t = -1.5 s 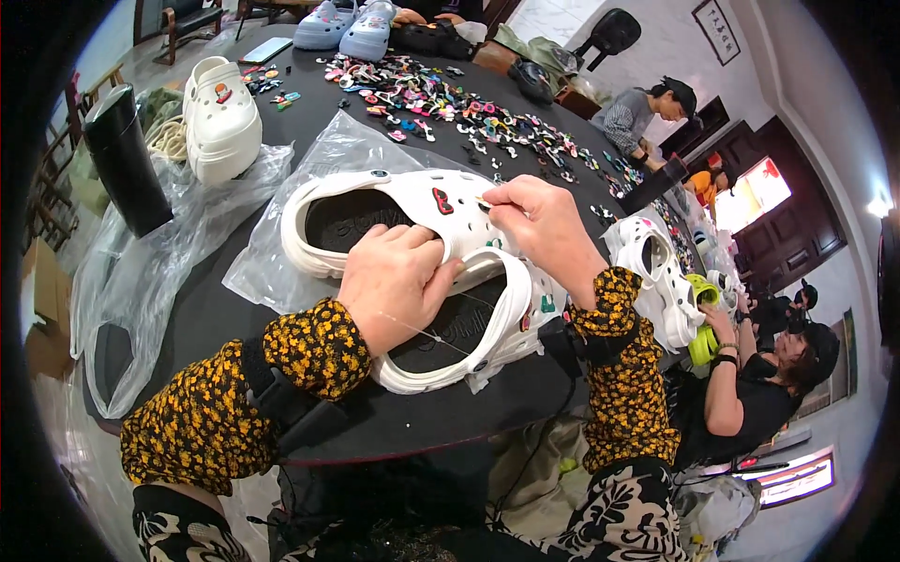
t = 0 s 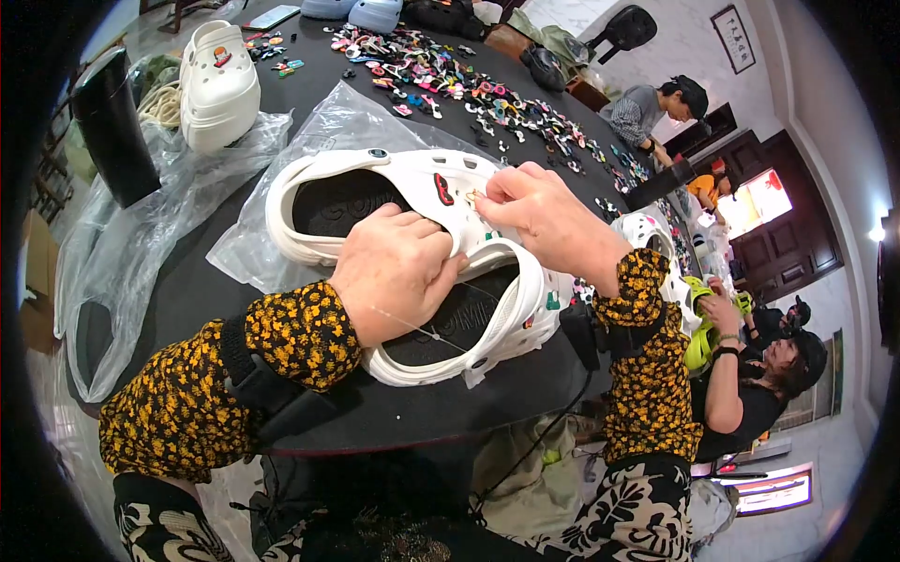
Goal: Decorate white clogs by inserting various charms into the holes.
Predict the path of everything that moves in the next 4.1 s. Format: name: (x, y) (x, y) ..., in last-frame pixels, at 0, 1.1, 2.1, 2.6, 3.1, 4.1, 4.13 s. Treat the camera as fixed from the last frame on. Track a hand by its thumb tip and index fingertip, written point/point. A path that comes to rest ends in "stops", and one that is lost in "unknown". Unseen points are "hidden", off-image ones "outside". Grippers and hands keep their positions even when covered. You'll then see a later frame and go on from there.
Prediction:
white clog with charms: (382, 200) (420, 193) stops
white clog with charms: (471, 316) (471, 316) (484, 305) (474, 299) (473, 295) stops
orange striped charm: (474, 198) (488, 166) stops
round green charm: hidden hidden hidden hidden (543, 256) (575, 251) (572, 249)
left hand: (459, 261)/(428, 267) (453, 239)/(418, 243) (500, 273)/(477, 289) (488, 273)/(478, 282) (482, 271)/(477, 280) (513, 286)/(498, 258) (517, 287)/(500, 257)
right hand: (506, 224)/(483, 212) (568, 252)/(553, 232) (587, 283)/(581, 283) (584, 272)/(580, 265) (548, 260)/(549, 252) (581, 266)/(589, 259) (576, 268)/(586, 259)

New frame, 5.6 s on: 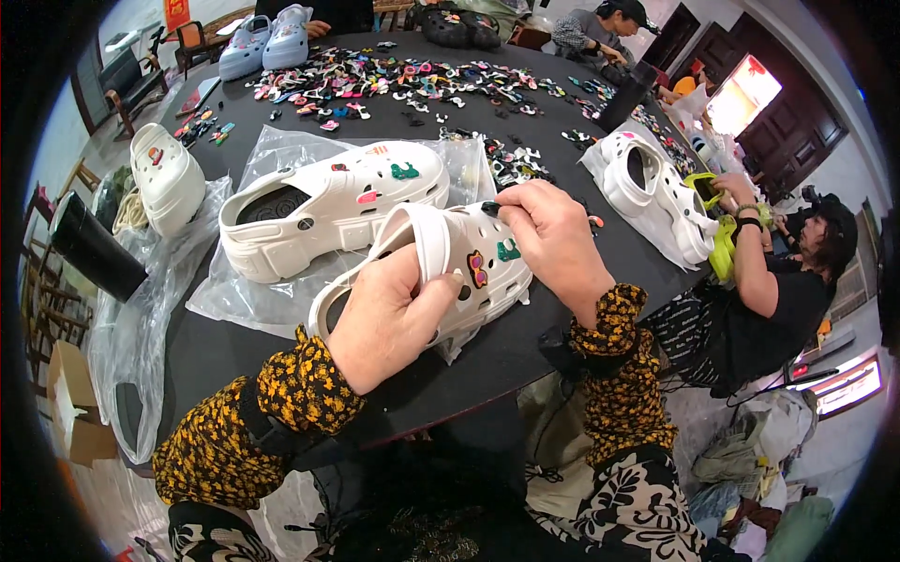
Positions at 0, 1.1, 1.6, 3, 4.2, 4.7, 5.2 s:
white clog with charms: (439, 274) (435, 273) (430, 272) (436, 271) (459, 300) (458, 300) (442, 283)
round green charm: (491, 209) (482, 216) (472, 225) (484, 214) (512, 250) (521, 253) (507, 234)
left hand: (447, 279)/(452, 272) (456, 297)/(457, 281) (454, 307)/(459, 292) (445, 292)/(444, 284) (445, 338)/(446, 342) (444, 340)/(445, 344) (433, 296)/(432, 293)
right hand: (507, 211)/(503, 200) (509, 231)/(490, 220) (501, 240)/(481, 231) (532, 248)/(533, 223) (522, 262)/(518, 240) (536, 258)/(531, 228) (579, 284)/(574, 260)

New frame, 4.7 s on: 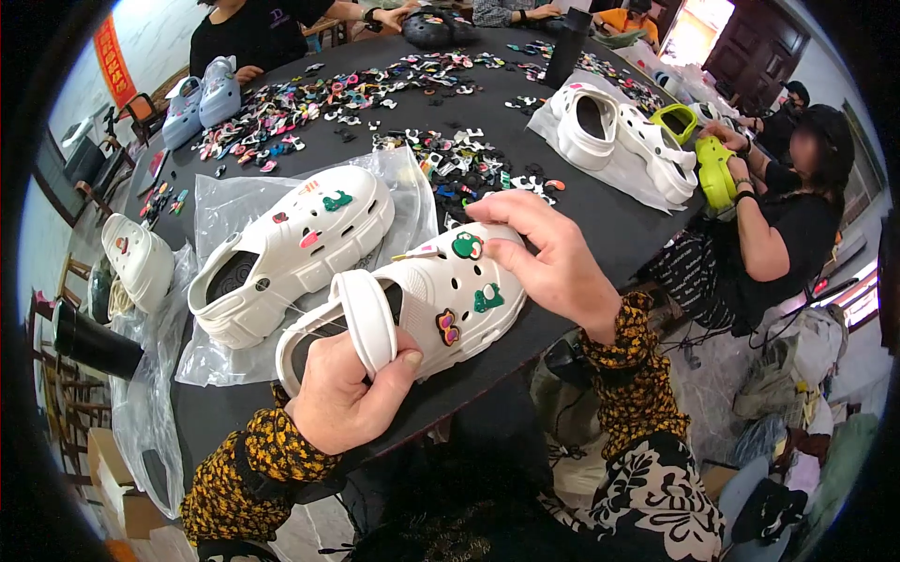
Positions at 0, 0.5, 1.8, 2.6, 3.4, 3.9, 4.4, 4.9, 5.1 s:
white clog with charms: (292, 253) (292, 253) (296, 216) (302, 206) (289, 213) (258, 186) (231, 129) (236, 100) (221, 120)
white clog with charms: (415, 312) (387, 302) (348, 306) (345, 295) (353, 301) (308, 276) (251, 233) (243, 225) (230, 239)
orange striped charm: (311, 187) (311, 187) (308, 183) (312, 179) (312, 180) (262, 157) hidden hidden hidden
round green charm: (467, 246) (438, 232) (378, 236) (372, 219) (376, 225) (316, 194) (251, 139) (252, 109) (234, 127)
left hand: (406, 358)/(411, 360) (380, 317)/(380, 314) (283, 305)/(263, 274) (279, 259)/(268, 264) (287, 272)/(280, 252) (223, 256)/(223, 243) (156, 217)/(168, 211) (146, 193)/(163, 193) (141, 219)/(156, 220)
right hand: (492, 245)/(477, 214) (553, 258)/(541, 233) (538, 266)/(530, 257) (539, 261)/(530, 255) (536, 263)/(529, 255) (539, 262)/(531, 255) (529, 264)/(523, 257) (485, 298)/(476, 258) (424, 351)/(381, 305)

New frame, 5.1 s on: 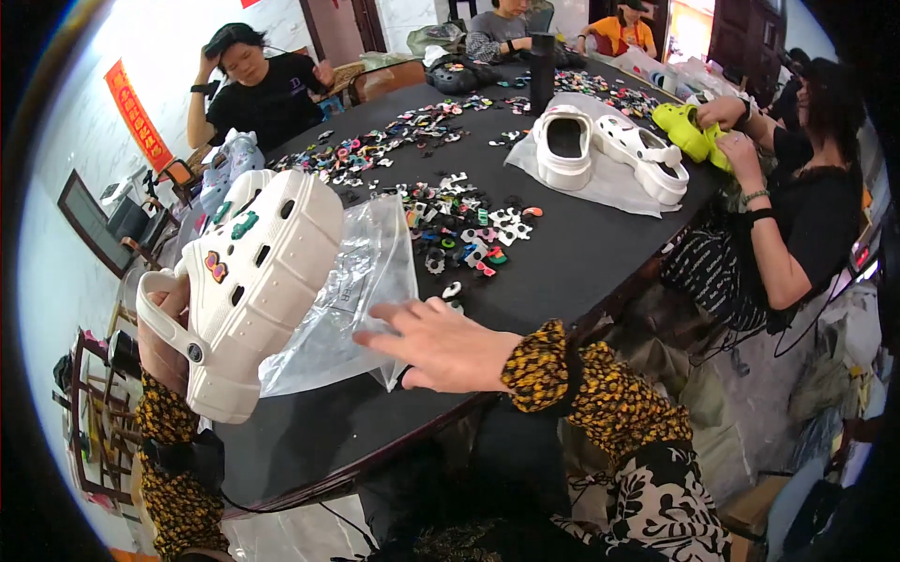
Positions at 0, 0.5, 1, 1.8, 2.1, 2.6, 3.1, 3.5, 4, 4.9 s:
white clog with charms: (236, 200) (240, 240) (252, 229) (404, 158) (422, 159) (426, 161) (448, 166) (455, 168) (463, 157) (546, 167)
white clog with charms: (253, 288) (255, 320) (264, 315) (419, 243) (440, 242) (442, 236) (465, 243) (476, 244) (480, 231) (638, 172)
round green charm: (246, 205) (248, 246) (257, 236) hidden hidden hidden hidden hidden hidden hidden
clear plastic bag: (352, 295) (336, 293) (433, 214) (570, 202) (572, 198) (567, 208) (576, 203) stops
left hand: (184, 274)/(196, 275) (194, 313)/(198, 299) (199, 308)/(208, 302) (336, 209)/(337, 210) (359, 205)/(365, 207) (362, 208)/(368, 204) (384, 208)/(390, 205) (399, 207)/(403, 208) (403, 196)/(408, 192) (553, 144)/(553, 147)
right hand: (409, 374)/(366, 334) (396, 336)/(385, 332) (576, 127)/(569, 120) (660, 228)/(674, 211) (650, 213)/(649, 213) (646, 208)/(668, 182) (624, 220)/(625, 199) (621, 226)/(615, 209) (614, 227)/(609, 215) (601, 246)/(651, 176)

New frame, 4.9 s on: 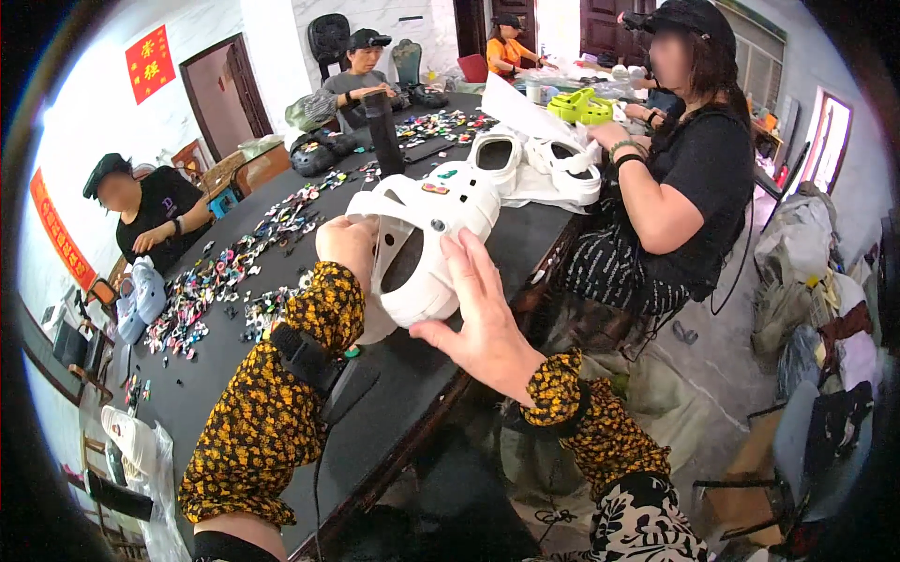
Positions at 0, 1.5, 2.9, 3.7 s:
white clog with charms: (377, 246) (393, 227) stops
white clog with charms: (436, 239) (480, 203) hidden (484, 204)
left hand: (373, 223)/(376, 225) (220, 415)/(237, 394) (282, 393)/(289, 370) (151, 450)/(164, 404)
right hand: (421, 325)/(450, 239) (481, 251)/(481, 220) (431, 248)/(424, 232) (305, 477)/(274, 462)

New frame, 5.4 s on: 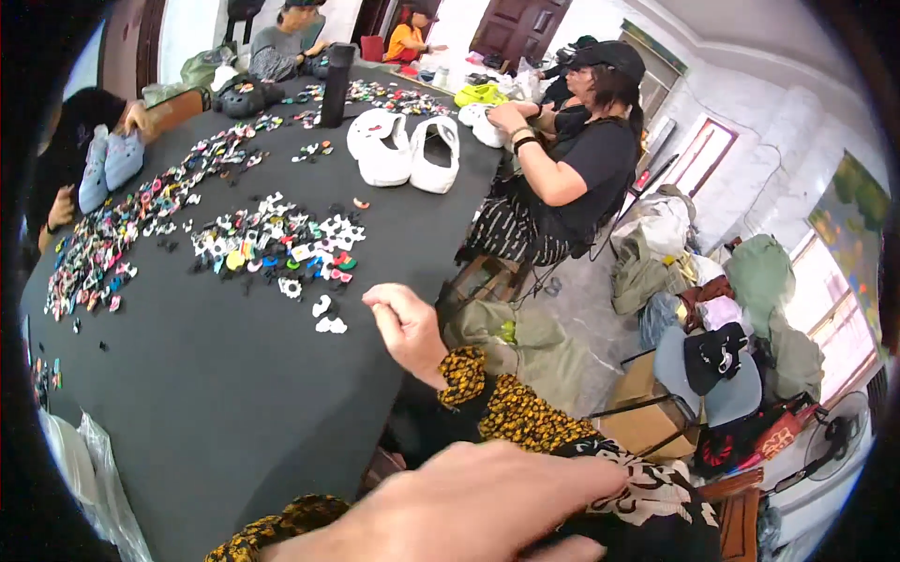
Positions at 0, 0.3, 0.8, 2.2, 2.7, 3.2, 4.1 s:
green woven sack: (527, 351) (527, 351) (527, 351) (495, 366) (494, 375) (481, 380) (481, 380)
left hand: (560, 548)/(605, 476) (420, 386)/(428, 367) (359, 359)/(362, 350) (362, 375)/(356, 376) (343, 383)/(344, 382) (332, 395)/(342, 383) (351, 383)/(357, 383)
right hand: (382, 302)/(375, 296) (379, 307)/(372, 298) (492, 359)/(490, 352) (492, 397)/(486, 400) (414, 354)/(415, 353) (446, 369)/(454, 365) (464, 371)/(466, 368)

